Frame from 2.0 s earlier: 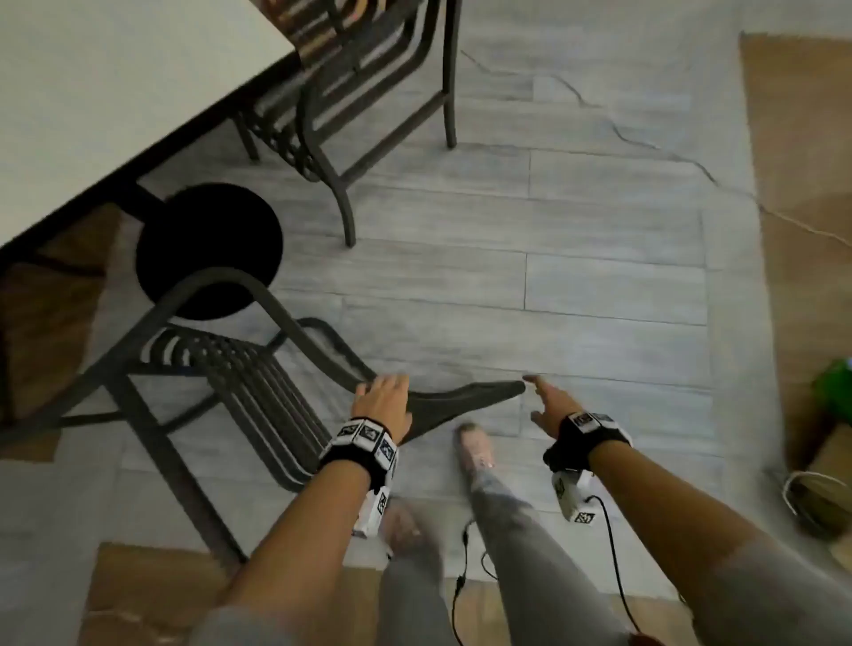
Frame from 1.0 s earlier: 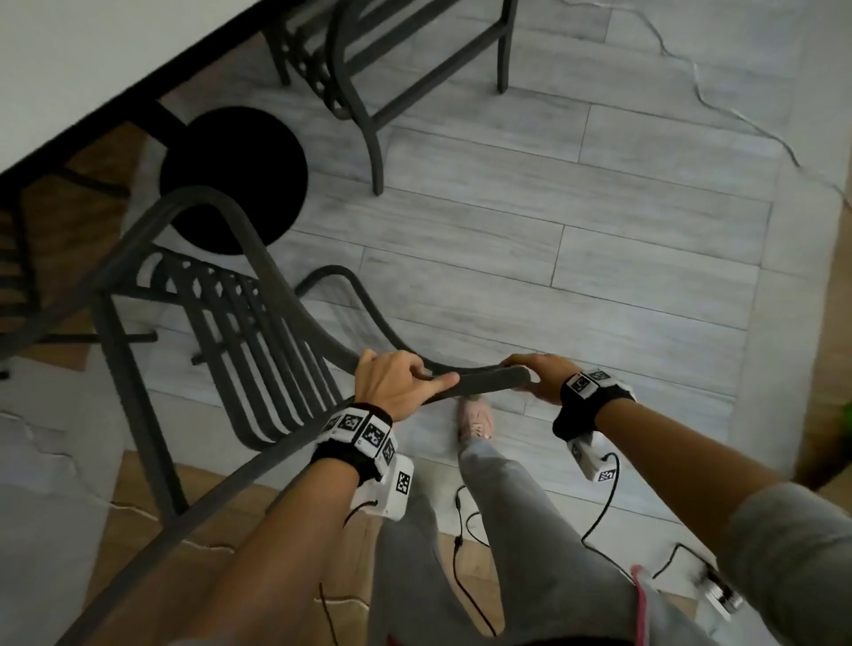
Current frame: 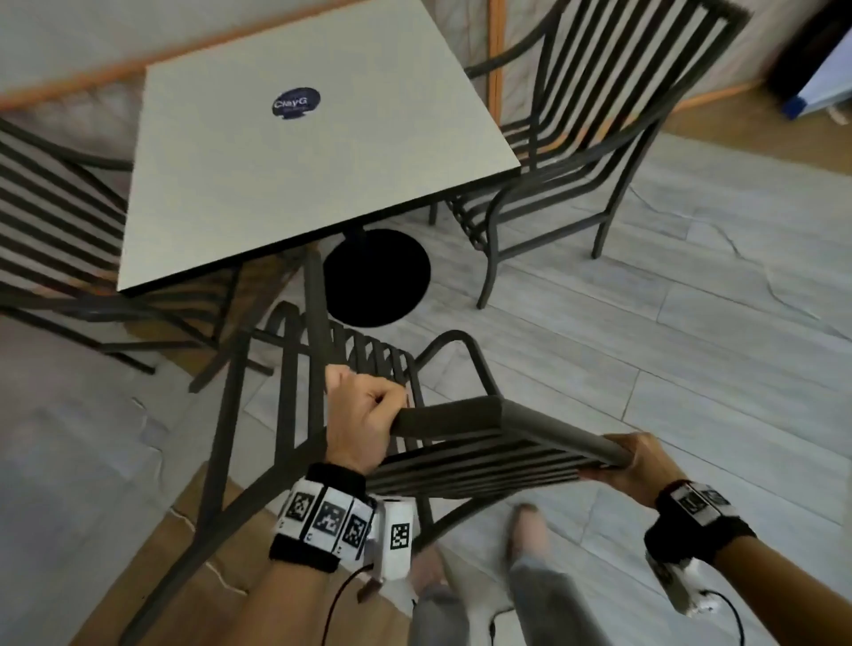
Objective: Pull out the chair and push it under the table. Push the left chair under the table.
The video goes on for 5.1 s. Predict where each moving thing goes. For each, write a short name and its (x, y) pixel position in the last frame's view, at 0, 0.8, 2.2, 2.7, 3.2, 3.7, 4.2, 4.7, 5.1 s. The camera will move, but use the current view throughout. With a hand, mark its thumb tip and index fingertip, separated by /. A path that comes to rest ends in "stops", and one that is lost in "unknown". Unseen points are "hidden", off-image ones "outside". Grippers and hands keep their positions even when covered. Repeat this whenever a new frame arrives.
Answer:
dark slatted metal armchair: (373, 426) (359, 419) (377, 424) (367, 369) (362, 340) (373, 374) stops
left hand: (400, 386)/(394, 430) (214, 466)/(211, 454) (297, 551)/(320, 509) (288, 461)/(294, 449) (286, 424)/(285, 422) (154, 469)/(145, 434) outside outside (46, 312)/(48, 292)
right hand: (584, 480)/(592, 466) (468, 454)/(469, 442) (437, 517)/(421, 503) (402, 432)/(417, 421) (397, 394)/(412, 382) (214, 479)/(193, 425) outside (44, 319)/(46, 297) (72, 309)/(85, 300)

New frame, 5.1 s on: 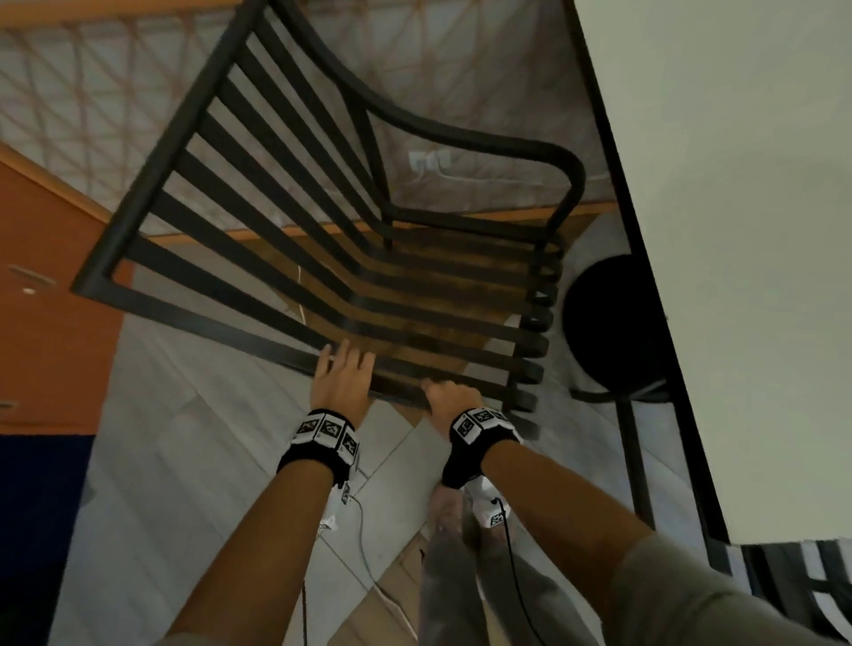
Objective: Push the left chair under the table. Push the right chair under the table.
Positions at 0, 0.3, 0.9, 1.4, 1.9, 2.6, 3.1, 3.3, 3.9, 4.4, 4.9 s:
dark slatted metal armchair: (366, 273) (382, 262) (406, 274) (410, 270) (420, 295) stops
left hand: (371, 394)/(369, 358) (411, 385)/(404, 367) (476, 394)/(470, 378) (481, 390)/(473, 370) (499, 436)/(509, 389) outside unknown
right hand: (421, 406)/(424, 382) (461, 394)/(470, 382) (543, 394)/(543, 394) (549, 388)/(542, 384) (536, 432)/(520, 385) outside unknown

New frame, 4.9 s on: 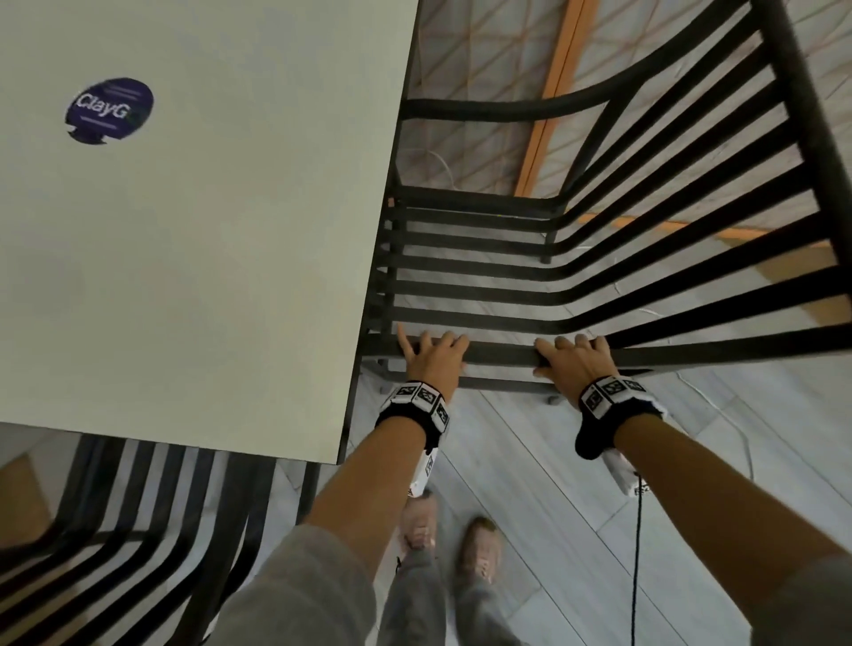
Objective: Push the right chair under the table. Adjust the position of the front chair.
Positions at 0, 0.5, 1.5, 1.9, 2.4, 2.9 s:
dark slatted metal armchair: (126, 539) (126, 539) (126, 539) (126, 539) (67, 574) (70, 569)
left hand: (457, 362)/(465, 339) (416, 380)/(438, 348) (381, 614)/(394, 535) outside outside outside
right hand: (532, 365)/(537, 343) (506, 378)/(514, 358) (412, 571)/(418, 509) outside outside outside

